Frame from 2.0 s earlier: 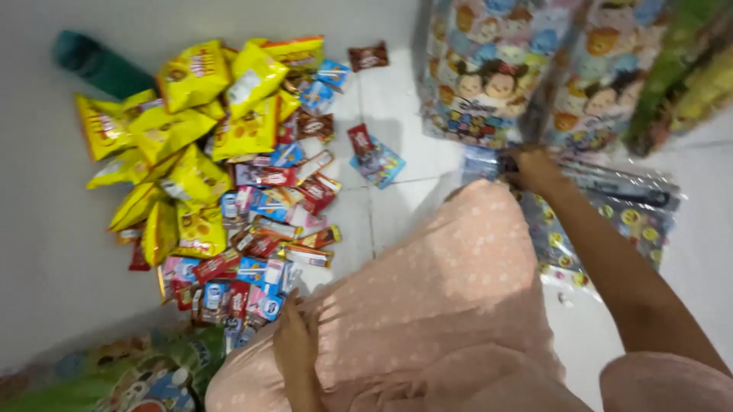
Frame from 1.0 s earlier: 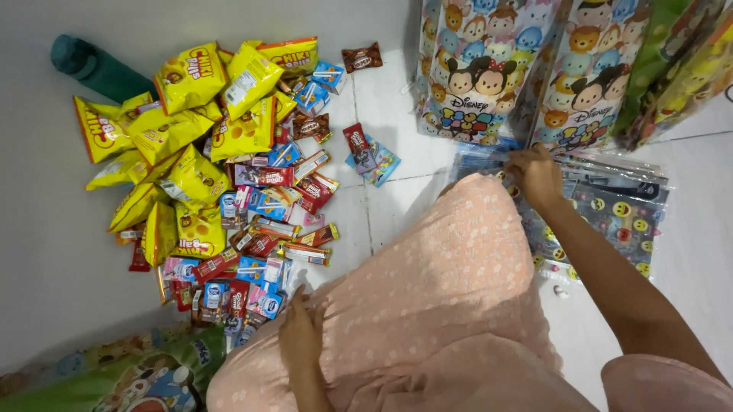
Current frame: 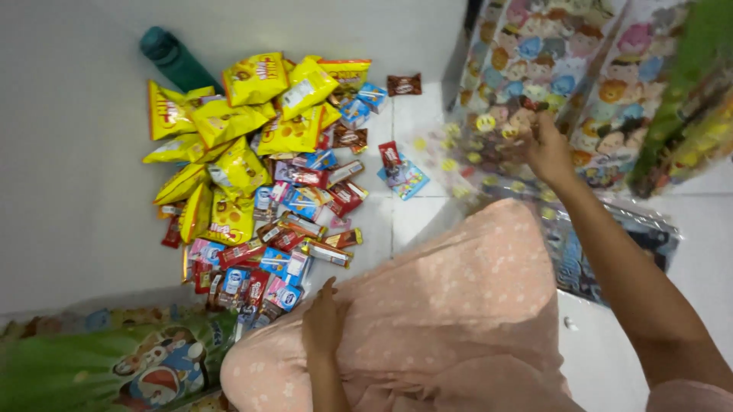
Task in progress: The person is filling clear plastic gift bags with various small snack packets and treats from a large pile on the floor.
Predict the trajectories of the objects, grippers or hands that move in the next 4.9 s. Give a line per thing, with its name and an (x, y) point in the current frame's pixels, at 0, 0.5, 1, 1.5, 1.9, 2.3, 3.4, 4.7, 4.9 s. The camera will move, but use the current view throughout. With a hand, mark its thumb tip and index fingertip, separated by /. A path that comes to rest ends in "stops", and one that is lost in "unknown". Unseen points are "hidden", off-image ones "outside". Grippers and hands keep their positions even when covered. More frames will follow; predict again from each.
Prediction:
clear emoji-print gift bag: (493, 154) (320, 231) (343, 223) (338, 217) (342, 217) (348, 227) (344, 225) (339, 231) (338, 227)
left hand: (346, 307)/(332, 280) (288, 297)/(279, 284) (330, 290)/(316, 265) (340, 283)/(335, 281) (344, 281)/(342, 279) (349, 290)/(345, 288) (345, 304)/(356, 287) (324, 284)/(304, 275) (314, 286)/(295, 277)
right hand: (523, 130)/(528, 129) (379, 266)/(359, 240) (401, 248)/(382, 248) (384, 254)/(384, 250) (395, 247)/(395, 238) (405, 263)/(405, 258) (409, 267)/(402, 251) (391, 262)/(381, 259) (389, 264)/(377, 257)

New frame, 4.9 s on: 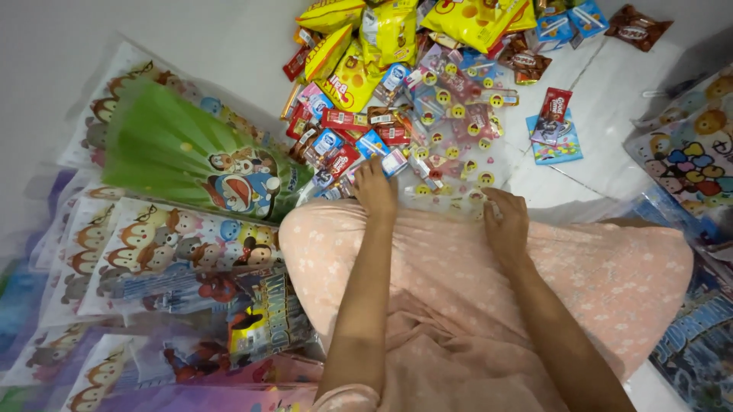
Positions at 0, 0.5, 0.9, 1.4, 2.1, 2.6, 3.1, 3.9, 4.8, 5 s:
pink and blue milk carton: (392, 164) (451, 170) (445, 188) (439, 208) stops
red Good Time cookie packet: (341, 161) (341, 161) (341, 161) (341, 161) (341, 161) (346, 162) (387, 154) (457, 209) hidden hidden
orange snack bar: hidden hidden hidden hidden hidden hidden hidden (411, 129) (414, 130) (465, 176)
left hand: (391, 177)/(380, 158) (453, 181)/(443, 153) (448, 189)/(451, 192) (434, 219)/(448, 198) (345, 186)/(335, 170) (341, 172)/(335, 157) (393, 158)/(384, 145) (405, 168)/(413, 145) (385, 131)/(394, 136) (441, 177)/(462, 171)
right hand: (488, 203)/(482, 190) (484, 206)/(483, 188) (487, 209)/(481, 190) (481, 209)/(477, 192) (476, 208)/(469, 194) (477, 210)/(472, 193) (481, 210)/(475, 193) (468, 212)/(467, 207) stops

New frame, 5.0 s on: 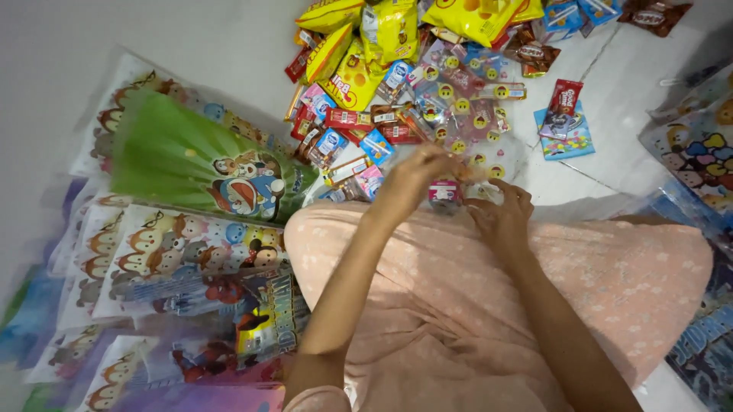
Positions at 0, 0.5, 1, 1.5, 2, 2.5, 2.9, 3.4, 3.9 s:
clear emoji-print gift bag: (464, 126) (458, 125) (453, 127) (443, 124) (440, 123) (443, 122) (444, 123) (455, 128) (456, 127)
orange snack bar: (464, 172) (465, 191) (460, 194) (460, 194) (460, 194) (460, 194) hidden hidden hidden
brown wafer packet: (309, 142) (309, 142) (309, 142) (309, 142) (307, 141) (318, 139) (318, 130) (388, 163) (465, 199)
left hand: (439, 174)/(460, 167) (453, 175)/(463, 182) (376, 154)/(384, 143) (339, 147)/(320, 131) (325, 146)/(305, 135) (327, 143)/(301, 136) (326, 131)/(303, 126) (474, 187)/(462, 187) (481, 210)/(474, 202)

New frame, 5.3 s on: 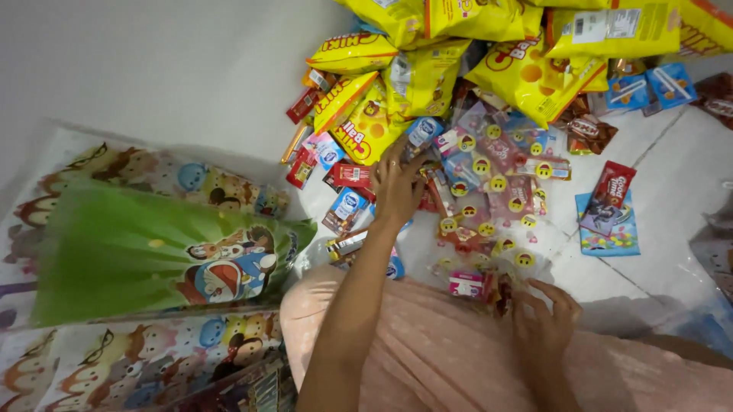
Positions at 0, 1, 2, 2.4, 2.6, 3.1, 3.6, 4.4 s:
clear emoji-print gift bag: (495, 204) (493, 206) (497, 212) (493, 213) (494, 211) (498, 215) (501, 219) (509, 220)
blue and brown milk carton: (420, 138) (372, 167) (381, 175) stops
left hand: (419, 182)/(424, 158) (369, 186)/(368, 177) (431, 226)/(433, 225) (432, 195)/(438, 187) (437, 202)/(445, 187) (448, 228)/(451, 215) (462, 224)/(459, 207) (524, 304)/(524, 301)
right hand: (516, 303)/(519, 296) (519, 304)/(519, 297) (520, 305)/(522, 300) (516, 309)/(519, 302) (517, 308)/(519, 300) (518, 302)/(519, 298) (520, 299)/(519, 297) (537, 301)/(543, 295)

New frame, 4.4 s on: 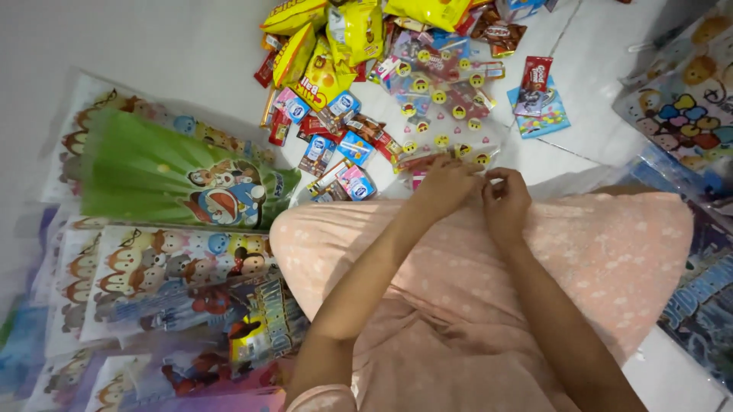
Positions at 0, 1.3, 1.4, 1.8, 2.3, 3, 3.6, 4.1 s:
clear emoji-print gift bag: (447, 114) (444, 111) (450, 111) (471, 86) (473, 117) (443, 61) (472, 74) (468, 64)
pink and blue milk carton: (420, 180) (429, 155) (424, 137) hidden hidden hidden hidden hidden
orange snack bar: hidden hidden hidden hidden hidden (481, 129) (492, 144) (507, 126)
brown wafer packet: hidden (461, 138) (463, 119) hidden hidden hidden hidden hidden
left hand: (474, 184)/(476, 183) (396, 156)/(397, 155) (387, 136)/(390, 138) (345, 62)/(342, 55) (345, 72)/(337, 64) (423, 159)/(407, 146) (442, 158)/(435, 152) (436, 167)/(433, 159)
right hand: (488, 183)/(489, 173) (514, 131)/(522, 134) (525, 109)/(537, 109) (602, 27)/(620, 18) (616, 19)/(641, 1) (476, 146)/(499, 122) (467, 167)/(474, 154) (472, 159)/(486, 137)

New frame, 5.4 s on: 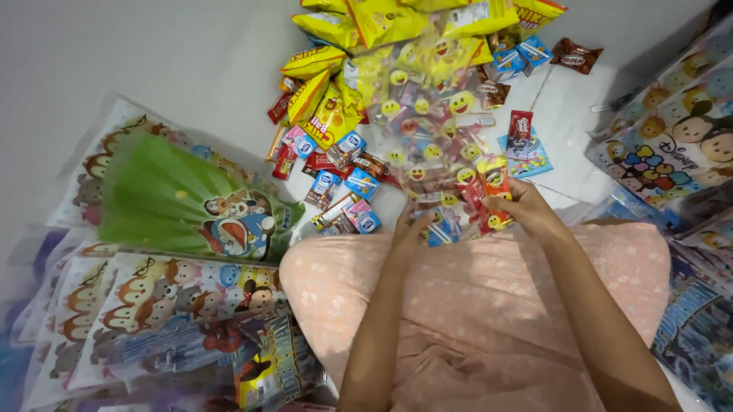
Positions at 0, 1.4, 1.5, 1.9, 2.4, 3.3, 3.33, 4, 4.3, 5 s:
clear emoji-print gift bag: (438, 143) (464, 146) (485, 136) (456, 151) (459, 161) (434, 165) (435, 165) (458, 170) (454, 165) (448, 176)
red Good Time cookie packet: (473, 200) (475, 227) (482, 224) (476, 233) hidden hidden hidden hidden hidden hidden
orange snack bar: (497, 189) (495, 222) (498, 219) (494, 230) (490, 223) (480, 220) (479, 220) hidden hidden hidden
left hand: (433, 211)/(415, 195) (429, 208)/(416, 198) (440, 215)/(423, 206) (438, 225)/(433, 218) (446, 222)/(429, 203) (416, 215)/(414, 219) (417, 215)/(415, 219) (432, 212)/(428, 215) (436, 207)/(432, 214) (422, 221)/(421, 210)
right hand: (486, 205)/(487, 190) (501, 174)/(494, 174) (520, 167)/(512, 169) (497, 172)/(491, 180) (472, 245)/(473, 229) (473, 236)/(476, 220) (474, 232)/(477, 219) (493, 205)/(486, 201) (480, 228)/(485, 208) (496, 195)/(497, 190)

